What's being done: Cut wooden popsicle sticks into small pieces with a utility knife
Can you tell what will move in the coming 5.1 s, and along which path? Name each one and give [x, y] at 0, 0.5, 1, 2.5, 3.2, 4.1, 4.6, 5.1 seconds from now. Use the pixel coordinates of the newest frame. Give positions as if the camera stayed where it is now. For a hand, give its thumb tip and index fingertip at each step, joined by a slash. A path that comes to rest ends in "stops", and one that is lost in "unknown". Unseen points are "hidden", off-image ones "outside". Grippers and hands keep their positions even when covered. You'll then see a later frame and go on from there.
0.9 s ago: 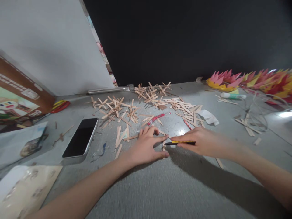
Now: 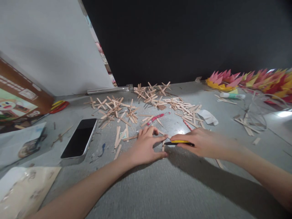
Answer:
yellow and black utility knife: [180, 143] [178, 144] [178, 144] hidden [195, 149] [190, 153] [175, 150] [175, 153]
wooden popsicle stick: [163, 146] [164, 146] [164, 147] [170, 164] [170, 163] [165, 157] [166, 158] [166, 156]
left hand: [170, 156]/[170, 138] [170, 155]/[170, 139] [169, 157]/[170, 140] [167, 166]/[178, 151] [167, 162]/[180, 166] [172, 160]/[169, 142] [169, 162]/[167, 151] [171, 172]/[167, 154]

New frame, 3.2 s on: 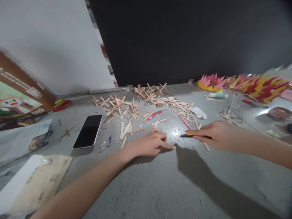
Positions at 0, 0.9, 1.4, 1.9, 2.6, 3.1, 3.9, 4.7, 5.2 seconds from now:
yellow and black utility knife: [188, 136] [184, 139] [172, 138] [172, 140] [171, 141] [171, 140] [165, 141] stops
wooden popsicle stick: [169, 149] [164, 144] stops
left hand: [166, 148]/[177, 150] [170, 146]/[167, 133] [168, 148]/[166, 141] [170, 155]/[166, 142] stops
right hand: [196, 135]/[186, 135] [192, 138]/[181, 136] [179, 139]/[169, 137] [179, 140]/[171, 138] [179, 141]/[169, 139] [179, 141]/[170, 138] [178, 140]/[173, 141] [176, 142]/[173, 145] [175, 144]/[170, 143]

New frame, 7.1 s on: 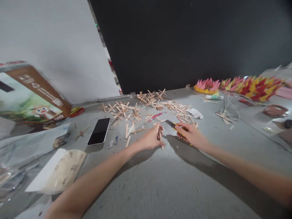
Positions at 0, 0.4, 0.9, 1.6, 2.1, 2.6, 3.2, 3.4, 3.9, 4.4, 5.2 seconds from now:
yellow and black utility knife: [177, 128] [165, 121] [163, 122] [161, 127] [161, 127] [161, 127] [161, 127] [161, 128] [161, 127] [160, 128] [159, 128]
wooden popsicle stick: [161, 137] [150, 122] [149, 120] [147, 117] [148, 117] [148, 118] [149, 118] [150, 119] [150, 118] [148, 118] [147, 118]
wooden popsicle stick: [162, 145] [159, 138] stops
left hand: [165, 144]/[164, 132] [157, 120]/[151, 119] [153, 119]/[152, 120] [150, 119]/[151, 121] [152, 120]/[153, 121] [152, 121]/[153, 121] [150, 122]/[153, 129] [150, 123]/[153, 130] [150, 121]/[152, 130] stops
right hand: [174, 126]/[177, 134] [158, 124]/[162, 126] [158, 124]/[161, 128] [162, 129]/[156, 121] [162, 129]/[155, 121] [162, 129]/[155, 121] [162, 130]/[156, 122] [162, 130]/[156, 122] [161, 129]/[156, 121] [162, 131]/[156, 121] [161, 133]/[155, 122]

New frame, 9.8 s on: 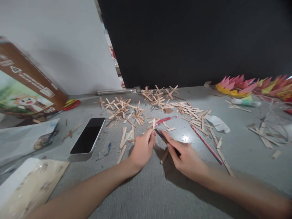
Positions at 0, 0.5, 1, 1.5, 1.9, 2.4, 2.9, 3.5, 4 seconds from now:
yellow and black utility knife: [168, 142] [170, 143] [178, 138] [174, 130] [174, 125] [170, 138] [168, 141] [168, 142] [167, 140]
wooden popsicle stick: [154, 126] [154, 125] [154, 125] [159, 137] [158, 128] [153, 126] stops
left hand: [154, 132]/[154, 142] [155, 131]/[153, 142] [154, 131]/[155, 138] [163, 140]/[163, 149] [160, 133]/[162, 135] [156, 131]/[155, 128] [156, 131]/[154, 128] [156, 134]/[157, 128] [156, 130]/[154, 133]
right hand: [169, 147]/[161, 132] [168, 140]/[162, 130] [173, 133]/[163, 126] [164, 136]/[166, 133] [173, 130]/[170, 125] [170, 143]/[162, 131] [169, 145]/[162, 131] stops

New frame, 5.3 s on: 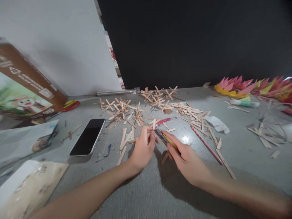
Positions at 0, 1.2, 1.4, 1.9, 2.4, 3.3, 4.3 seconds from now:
yellow and black utility knife: [167, 141] [167, 141] [167, 140] [167, 143] [167, 145] [167, 148] [169, 147]

